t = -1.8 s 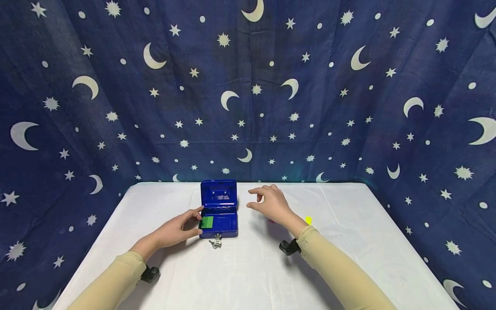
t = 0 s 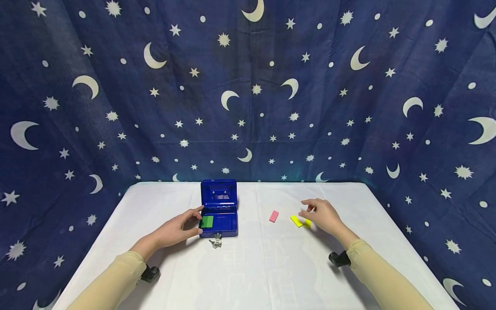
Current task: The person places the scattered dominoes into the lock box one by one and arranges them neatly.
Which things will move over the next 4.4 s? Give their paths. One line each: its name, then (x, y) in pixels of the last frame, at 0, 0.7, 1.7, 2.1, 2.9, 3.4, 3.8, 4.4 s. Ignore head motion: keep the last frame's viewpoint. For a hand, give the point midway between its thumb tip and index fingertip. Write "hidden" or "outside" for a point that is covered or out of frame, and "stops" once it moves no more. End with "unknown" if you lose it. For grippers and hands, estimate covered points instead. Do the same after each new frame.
right hand: (303, 209) (311, 218) (312, 225) stops

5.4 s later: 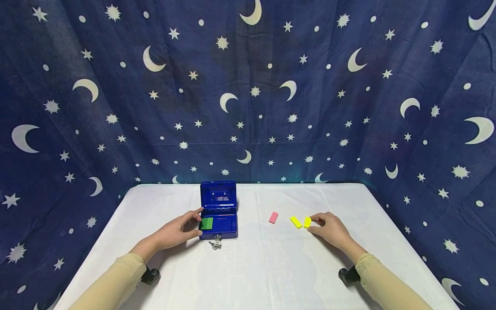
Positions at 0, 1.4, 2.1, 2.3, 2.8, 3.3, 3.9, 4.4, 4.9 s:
yellow domino: (308, 222) (299, 211) (286, 211) (283, 210) (274, 210) (265, 210) (252, 212) (246, 214) (242, 215)
right hand: (312, 226) (303, 214) (290, 213) (286, 213) (278, 213) (268, 213) (256, 215) (248, 216) (244, 217)

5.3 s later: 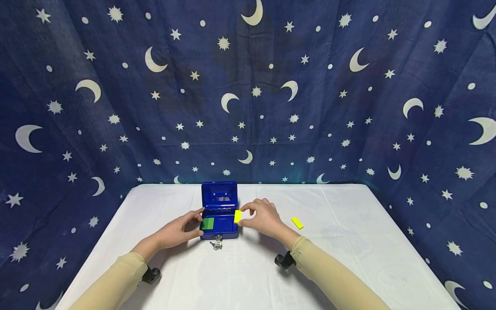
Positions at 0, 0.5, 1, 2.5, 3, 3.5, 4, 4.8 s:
yellow domino: (237, 216) (232, 217) (227, 218) (217, 221) stops
right hand: (241, 219) (235, 220) (231, 221) (219, 223) stops

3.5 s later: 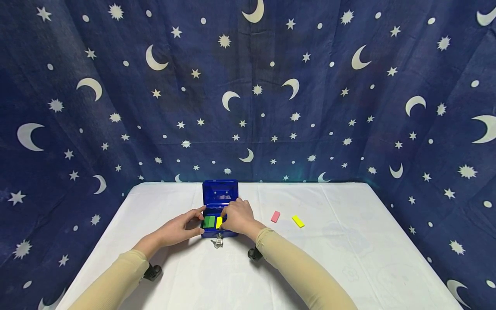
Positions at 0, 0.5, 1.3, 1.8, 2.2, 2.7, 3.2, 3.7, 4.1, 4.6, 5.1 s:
right hand: (221, 224) (221, 224) (220, 223) (221, 223) (220, 224) (220, 224) (220, 223) (219, 221) (220, 220) (225, 217) (240, 214)

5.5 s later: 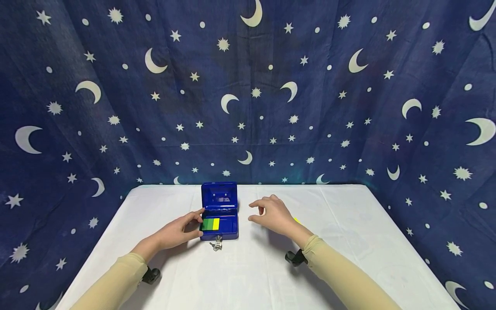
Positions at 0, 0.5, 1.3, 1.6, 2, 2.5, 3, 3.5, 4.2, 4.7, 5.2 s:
right hand: (250, 214) (265, 213) (286, 214) (290, 214) (296, 214) (304, 222) (303, 224) stops

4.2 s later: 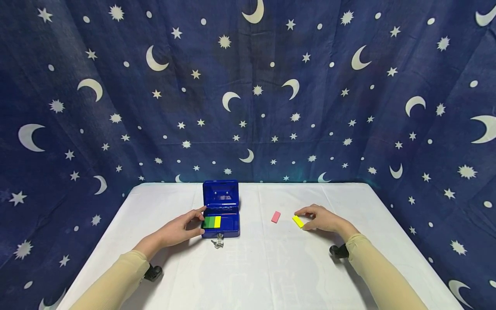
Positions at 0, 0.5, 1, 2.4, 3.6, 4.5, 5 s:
yellow domino: (298, 221) (298, 221) (298, 221) (298, 221) (298, 221) (296, 218) (290, 214)

